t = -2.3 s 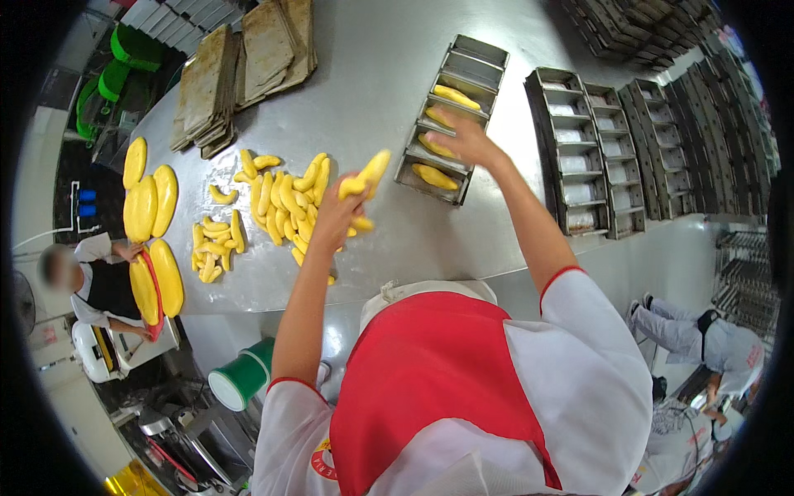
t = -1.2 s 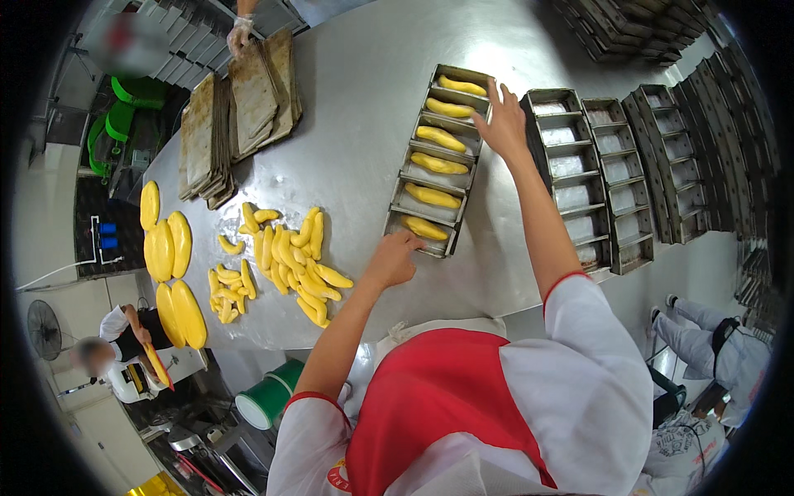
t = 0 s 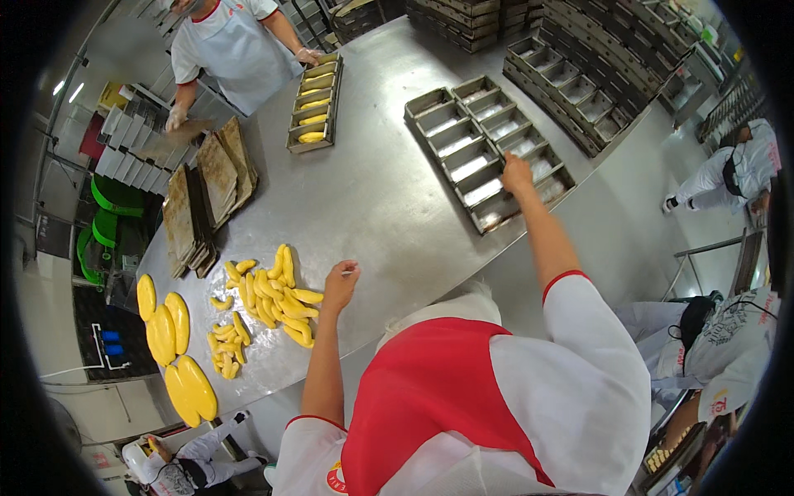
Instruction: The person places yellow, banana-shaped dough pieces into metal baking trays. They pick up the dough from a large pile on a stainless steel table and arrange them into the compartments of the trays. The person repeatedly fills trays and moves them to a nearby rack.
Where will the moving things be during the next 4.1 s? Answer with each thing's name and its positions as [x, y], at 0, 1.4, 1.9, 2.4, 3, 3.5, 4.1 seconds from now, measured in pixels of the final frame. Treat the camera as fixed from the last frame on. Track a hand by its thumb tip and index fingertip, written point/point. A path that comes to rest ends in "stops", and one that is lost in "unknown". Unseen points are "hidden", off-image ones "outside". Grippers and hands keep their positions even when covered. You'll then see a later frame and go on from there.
six-compartment metal tray: [459, 157] [341, 250] [338, 252] [342, 258] [346, 247] [345, 254] [347, 254]
six-compartment metal tray: [515, 136] [397, 238] [395, 244] [398, 244] [409, 231] stops
six-compartment metal tray: [564, 93] [580, 85] [528, 132] [494, 153] stops
six-compartment metal tray: hidden hidden [575, 98] [559, 108] [546, 134] stops
six-compartment metal tray: hidden [658, 9] [658, 9] [658, 9] outside [622, 4] [528, 83]
left hand: [357, 270]/[355, 264] [381, 268]/[361, 266] [377, 265]/[356, 270] [383, 263]/[361, 271] [387, 252]/[369, 262] [382, 257]/[364, 266] [383, 259]/[367, 267]
right hand: [507, 175]/[507, 157] [568, 108]/[568, 107] [498, 155]/[494, 153] [532, 136]/[542, 136] [652, 20]/[658, 16] [614, 33]/[613, 31] [526, 114]/[531, 115]

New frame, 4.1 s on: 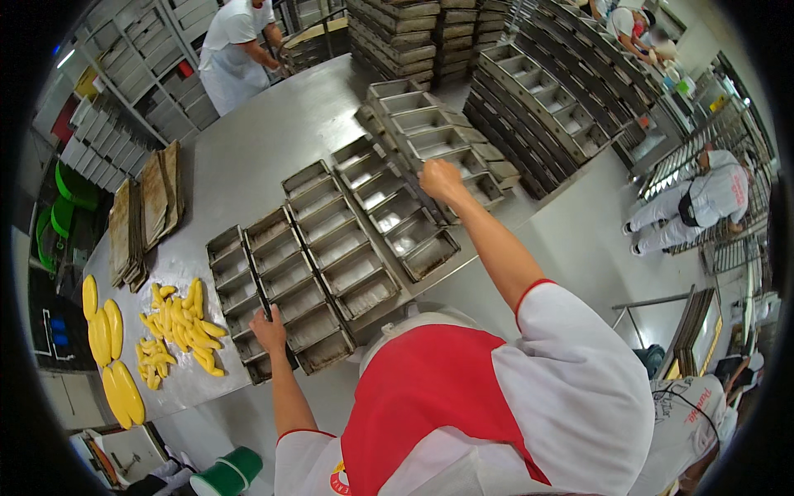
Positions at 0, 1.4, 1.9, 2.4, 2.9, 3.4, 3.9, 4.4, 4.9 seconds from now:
six-compartment metal tray: [434, 143] [372, 209] [372, 209] [372, 204] [346, 216] [340, 223] stops
six-compartment metal tray: [385, 136] [403, 172] [403, 172] [403, 172] [403, 172] [403, 172] [407, 161] [404, 176] [404, 176]
six-compartment metal tray: [481, 149] [466, 130] [467, 129] [486, 120] [488, 142] stops
left hand: [274, 307]/[262, 311] [272, 313]/[255, 314] [301, 278]/[283, 268] [418, 283]/[415, 275] [371, 301]/[365, 283] [402, 284]/[399, 272] [388, 285]/[385, 274] [376, 294]/[374, 285] [378, 291]/[375, 283]
right hand: [423, 178]/[431, 178] [504, 194]/[500, 204] [501, 156]/[498, 165] [513, 164]/[529, 143] [493, 226]/[506, 202] [457, 218]/[453, 223] [452, 203]/[463, 179] [488, 203]/[490, 204] [473, 186]/[479, 206]

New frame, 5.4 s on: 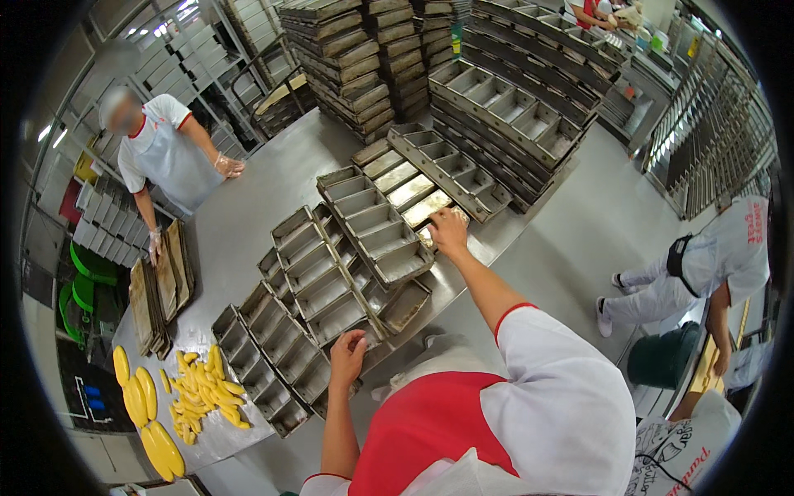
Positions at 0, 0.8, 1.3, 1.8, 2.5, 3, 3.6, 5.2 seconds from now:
six-compartment metal tray: [258, 370] [258, 370] [258, 370] [258, 370] [255, 370] [242, 332] [228, 317] [228, 317]
six-compartment metal tray: [294, 347] [294, 347] [294, 347] [294, 347] [306, 332] [284, 307] [263, 299] [263, 299]
six-compartment metal tray: [407, 188] [441, 225] [421, 241] [359, 236] hidden hidden hidden hidden
handful of yellow dough pieces: hidden hidden hidden hidden [229, 412] [229, 412] [245, 403] [198, 383]
handful of yellow dough pieces: hidden hidden hidden hidden [235, 382] [235, 382] [235, 382] [219, 336]
left hand: [363, 341]/[362, 335] [369, 320]/[370, 315] [380, 313]/[381, 308] [378, 318]/[379, 310] [303, 414]/[295, 411] [278, 380]/[276, 375] [246, 407]/[245, 406] [187, 380]/[183, 374]
right hand: [431, 225]/[435, 216] [499, 260]/[496, 266] [482, 266]/[499, 260] [479, 256]/[477, 235] [357, 403]/[343, 395] [317, 374]/[314, 368] [235, 387]/[227, 377] [212, 350]/[201, 334]

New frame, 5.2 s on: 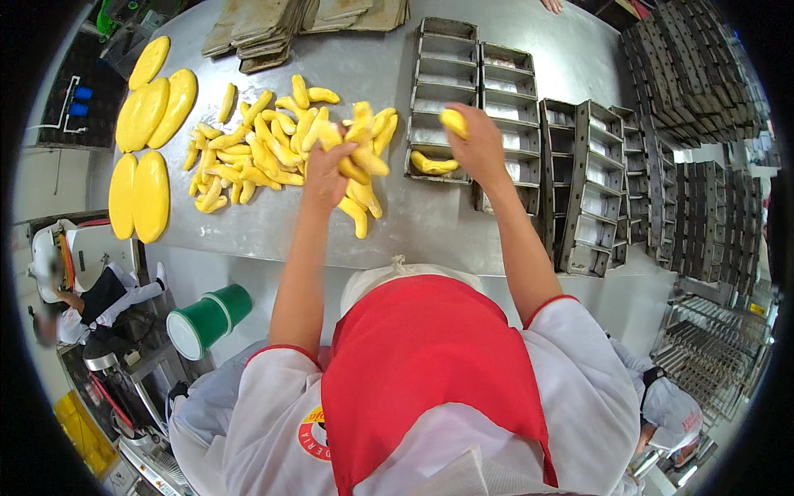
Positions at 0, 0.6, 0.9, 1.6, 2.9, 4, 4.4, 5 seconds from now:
handful of yellow dough pieces: [351, 154] [413, 94] [439, 71] [446, 74] [446, 74] hidden hidden hidden
handful of yellow dough pieces: [454, 123] [433, 134] [433, 134] [433, 134] [433, 134] [433, 134] [433, 134] hidden
yellow dough piece: hidden hidden [368, 124] [379, 127] [447, 25] hidden hidden hidden
yellow dough piece: hidden hidden hidden [371, 173] [445, 47] hidden hidden hidden
yellow dough piece: hidden hidden hidden hidden [375, 125] [375, 125] [415, 164] [506, 178]
yellow dough piece: hidden hidden hidden hidden [384, 134] [384, 134] [417, 184] [417, 184]
left hand: [354, 144]/[345, 128] [394, 83]/[405, 78] [320, 120]/[323, 112] [362, 139]/[363, 124] [328, 122]/[336, 119] [362, 132]/[356, 125] [422, 176]/[409, 161] [425, 166]/[428, 163]
right hand: [448, 136]/[454, 107] [428, 114]/[429, 88] [441, 78]/[447, 59] [385, 180]/[379, 169] [437, 120]/[438, 106] [481, 133]/[482, 126] [477, 191]/[483, 179] [506, 195]/[518, 172]

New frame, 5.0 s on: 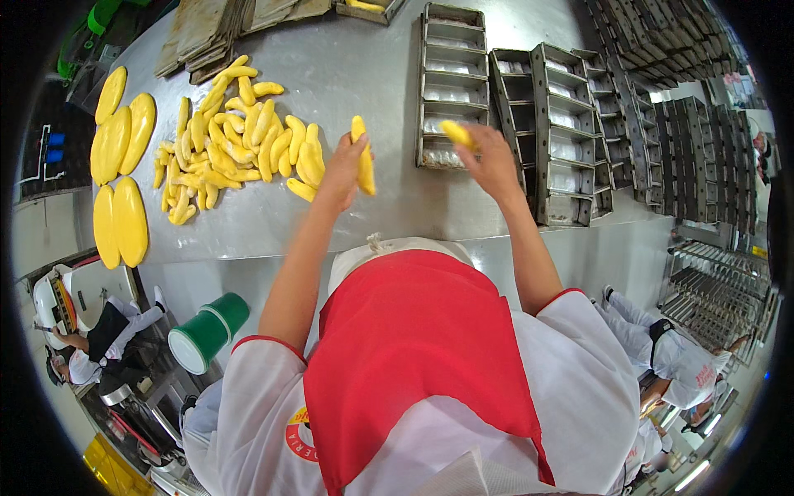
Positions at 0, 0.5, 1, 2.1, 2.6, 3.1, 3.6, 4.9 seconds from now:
six-compartment metal tray: [453, 87] [453, 87] [453, 87] [453, 87] [453, 87] [453, 87] [442, 98] [427, 84]
yellow dough piece: [457, 133] [446, 152] stops
yellow dough piece: [362, 155] [447, 123] stops
handful of yellow dough pieces: hidden [307, 197] [313, 186] [395, 126] [379, 123] [463, 6] [451, 54] [451, 54]
handful of yellow dough pieces: hidden [311, 163] [308, 153] [453, 125] [446, 96] stops
left hand: [365, 136]/[371, 133] [361, 177]/[360, 169] [325, 197]/[308, 184] [395, 135]/[387, 116] [362, 93]/[367, 91] [380, 77]/[387, 68] [291, 199]/[288, 191] [321, 110]/[326, 103]
right hand: [457, 150]/[467, 124] [455, 132]/[463, 110] [317, 169]/[317, 153] [431, 125]/[433, 99] [446, 87]/[450, 67] [475, 28]/[480, 10] [436, 162]/[437, 150] [515, 1]/outside

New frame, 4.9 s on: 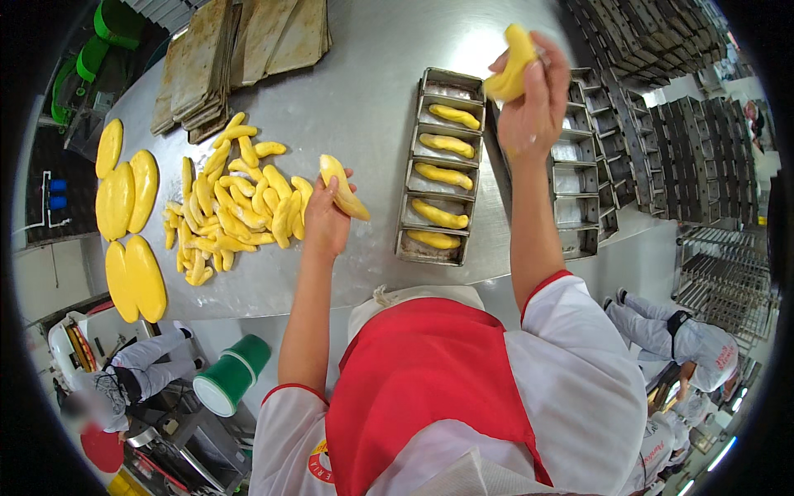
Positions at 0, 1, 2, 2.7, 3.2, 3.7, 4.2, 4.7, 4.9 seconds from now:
six-compartment metal tray: [443, 165] [433, 132] outside outside outside outside outside hidden hidden
six-compartment metal tray: [521, 154] [521, 154] [485, 144] [366, 160] [380, 120] [422, 153] stops
yellow dough piece: [511, 64] [451, 62] hidden hidden hidden hidden hidden hidden hidden
yellow dough piece: [342, 187] [325, 273] [363, 260] [347, 166] [350, 197] [410, 240] [415, 242] stops
handful of yellow dough pieces: hidden hidden hidden hidden hidden hidden [265, 277] [308, 262] [341, 241]
yellow dough piece: hidden hidden hidden [321, 236] [321, 236] [327, 201] [315, 238] [424, 188] [409, 210]
left hand: [333, 179]/[336, 167] [309, 263]/[306, 250] [350, 242]/[349, 230] [313, 254]/[320, 244] [290, 230]/[288, 224] [327, 216]/[321, 202] [264, 270]/[261, 266] [321, 258]/[308, 249] [353, 241]/[347, 229]
right hand: [528, 66]/[524, 36] [421, 226]/[414, 218] [475, 152]/[477, 134] [352, 178]/[357, 145] [364, 214]/[368, 206] [420, 245]/[422, 236] [321, 227]/[318, 214] [427, 188]/[424, 163] [416, 221]/[419, 192]

